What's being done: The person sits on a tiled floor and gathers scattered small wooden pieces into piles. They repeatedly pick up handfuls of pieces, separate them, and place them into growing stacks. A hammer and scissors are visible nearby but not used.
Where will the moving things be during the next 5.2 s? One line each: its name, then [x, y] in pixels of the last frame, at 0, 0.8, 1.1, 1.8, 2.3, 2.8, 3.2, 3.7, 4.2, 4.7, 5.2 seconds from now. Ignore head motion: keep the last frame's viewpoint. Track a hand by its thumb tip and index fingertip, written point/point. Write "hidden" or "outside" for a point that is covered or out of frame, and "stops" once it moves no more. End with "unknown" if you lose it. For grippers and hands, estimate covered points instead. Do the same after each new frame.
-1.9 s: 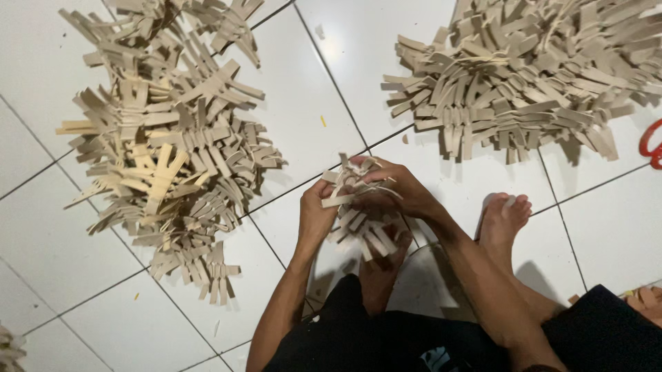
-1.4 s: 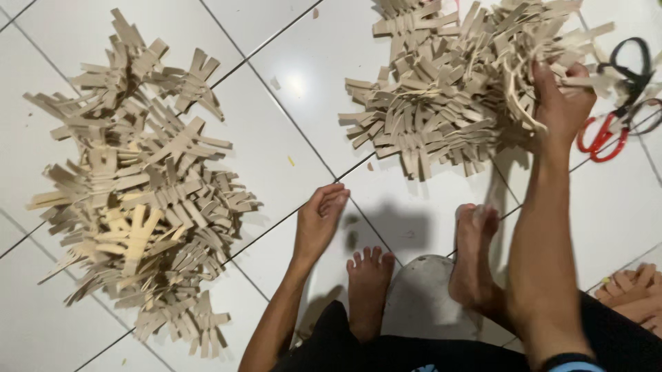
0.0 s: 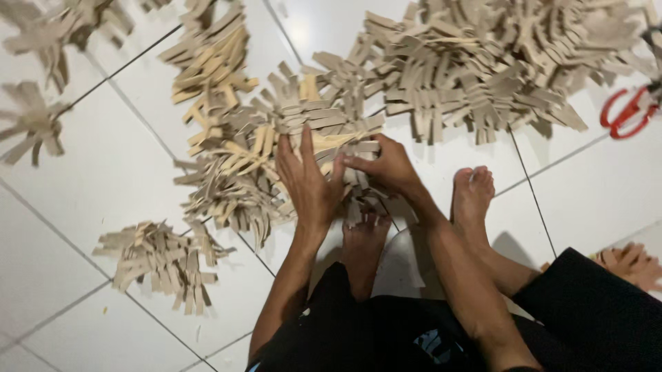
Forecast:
heap of beige and yellow woven pieces: [310, 134] [397, 156] [401, 170] [401, 170] [430, 185] [427, 182] [414, 182] [362, 180] [391, 188] [384, 191] [365, 186]
beige woven strip piece: hidden hidden hidden hidden [393, 157] [466, 130] [482, 139] hidden hidden hidden hidden
beige woven strip piece: hidden hidden hidden hidden hidden hidden hidden [454, 140] [504, 150] stops
left hand: [343, 156]/[306, 126] [375, 149]/[374, 101] [443, 122]/[475, 76] [435, 109]/[485, 115] [415, 124]/[401, 126] [397, 160]/[382, 135] [364, 170]/[389, 135] [321, 154]/[330, 127] [362, 133]/[370, 114] [346, 163]/[356, 134] [330, 152]/[350, 138]
right hand: [345, 159]/[359, 145] [371, 177]/[389, 158] [377, 172]/[385, 152] [381, 166]/[378, 158] [392, 173]/[394, 160] [483, 148]/[488, 140] [427, 151]/[450, 140] [472, 146]/[470, 137] [429, 175]/[432, 162] [374, 178]/[376, 174] [419, 201]/[431, 189]

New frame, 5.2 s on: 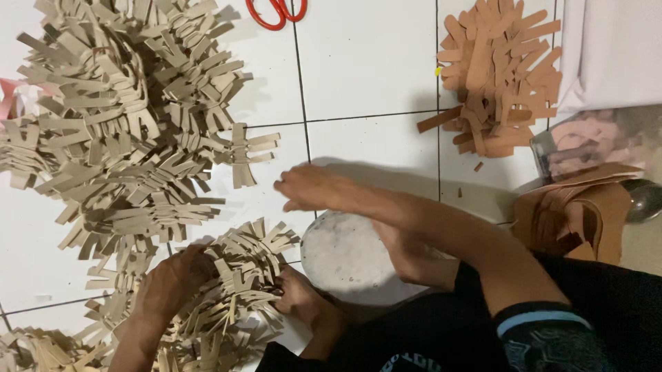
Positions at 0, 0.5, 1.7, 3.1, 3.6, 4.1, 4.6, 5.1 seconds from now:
bunch of beige woven strip pieces: hidden [227, 261] [203, 268] [161, 205] [90, 205] stops
beige woven strip piece: hidden hidden hidden hidden [173, 263] [187, 256] [142, 122] [144, 112]
beige woven strip piece: hidden hidden hidden hidden hidden hidden [227, 235] [207, 233]
left hand: [205, 271]/[206, 244] [212, 275]/[201, 256] [170, 266]/[173, 277] [140, 181]/[154, 190] [70, 206]/[38, 208] [212, 278]/[165, 253] [215, 282]/[207, 283] [167, 270]/[167, 267]
right hand: [287, 213]/[286, 191] [259, 265]/[240, 218] [240, 243]/[240, 216] [240, 173]/[209, 123] [218, 149]/[210, 111] [221, 247]/[220, 234] [197, 148]/[206, 125] [236, 220]/[240, 206]

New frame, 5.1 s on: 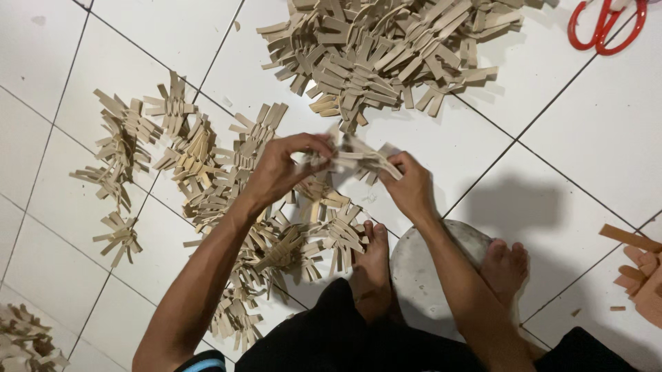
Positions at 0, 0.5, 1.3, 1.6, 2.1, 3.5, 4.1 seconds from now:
beige woven strip piece: [354, 160] [358, 155] [389, 57] [389, 57] hidden hidden hidden
beige woven strip piece: hidden hidden [344, 211] [359, 179] [407, 107] hidden hidden
left hand: [327, 164]/[329, 161] [341, 166]/[349, 166] [330, 203]/[335, 194] [341, 157]/[351, 149] [379, 61]/[377, 43] [287, 244]/[288, 237] [340, 215]/[338, 210]
right hand: [381, 170]/[391, 162] [370, 167]/[373, 150] [375, 168]/[365, 167] [364, 179]/[363, 172] [413, 99]/[418, 100] [348, 152]/[357, 129] [365, 209]/[369, 207]

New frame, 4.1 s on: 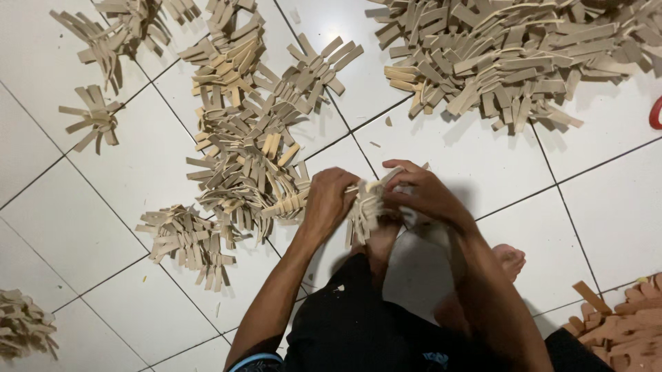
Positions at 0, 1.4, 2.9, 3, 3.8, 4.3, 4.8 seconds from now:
bunch of beige woven strip pieces: [367, 207] [519, 50] hidden hidden hidden hidden hidden
beige woven strip piece: [321, 69] [321, 69] [298, 100] [324, 111] [328, 114] hidden hidden
beige woven strip piece: hidden hidden hidden hidden [202, 75] [312, 78] [485, 23]
left hand: [359, 189]/[356, 183] [314, 77]/[290, 56] [311, 105]/[291, 95] [321, 108]/[305, 97] [197, 68]/[193, 65] [307, 77]/[307, 72] [300, 142]/[286, 118]
right hand: [388, 193]/[391, 192] [509, 81]/[536, 62] [359, 153]/[384, 107] [328, 154]/[355, 94] [331, 126]/[330, 116] [469, 65]/[506, 34] [466, 76]/[501, 56]

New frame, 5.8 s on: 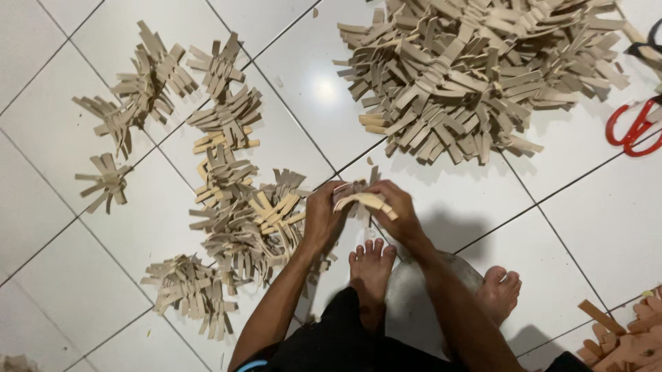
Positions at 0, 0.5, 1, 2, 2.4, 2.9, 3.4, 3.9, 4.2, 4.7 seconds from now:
bunch of beige woven strip pieces: [364, 199] [480, 31] hidden hidden hidden hidden hidden hidden hidden hidden
bunch of beige woven strip pieces: hidden hidden [357, 212] [350, 187] [350, 193] [375, 196] [465, 50] [443, 76] stops
stack of beige woven strip pieces: [228, 114] [228, 114] [228, 114] [228, 114] [228, 114] [228, 114] [228, 114] [277, 130] [347, 179] [412, 163]
left hand: [349, 194]/[348, 186] [282, 215]/[267, 204] [296, 206]/[284, 180] [331, 198]/[333, 203] [321, 195]/[327, 210] [346, 198]/[348, 196] [353, 192]/[351, 181] [275, 142]/[262, 134] [338, 190]/[330, 173] [328, 205]/[314, 176]
right hand: [370, 199]/[370, 187] [481, 82]/[519, 48] [373, 207]/[370, 198] [379, 184]/[378, 186] [374, 207]/[397, 178] [383, 209]/[383, 194] [445, 74]/[469, 56] [465, 115]/[485, 109] [358, 185]/[366, 162] [431, 163]/[430, 156]

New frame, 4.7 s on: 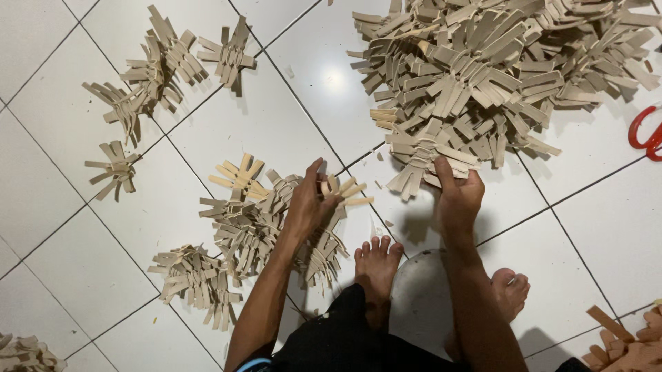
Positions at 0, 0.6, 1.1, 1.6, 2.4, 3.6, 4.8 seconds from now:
beige woven strip piece: [341, 193] [345, 182] [578, 42] [564, 73] hidden hidden hidden
yellow woven strip piece: [241, 178] [241, 178] [241, 178] [308, 159] hidden hidden hidden
bunch of beige woven strip pieces: hidden [284, 191] [282, 188] [337, 187] [371, 187] [372, 179] [497, 161]
bunch of beige woven strip pieces: hidden hidden hidden hidden [276, 232] [276, 232] [319, 210]
left hand: [338, 199]/[324, 170] [348, 216]/[336, 194] [306, 199]/[288, 183] [332, 178]/[300, 164] [356, 182]/[353, 182] [350, 175]/[351, 168] [314, 214]/[304, 208]
right hand: [445, 161]/[445, 153] [357, 184]/[366, 178] [592, 63]/[594, 55] [359, 212]/[381, 163] [388, 183]/[382, 177] [389, 170]/[388, 168] [408, 178]/[418, 160]

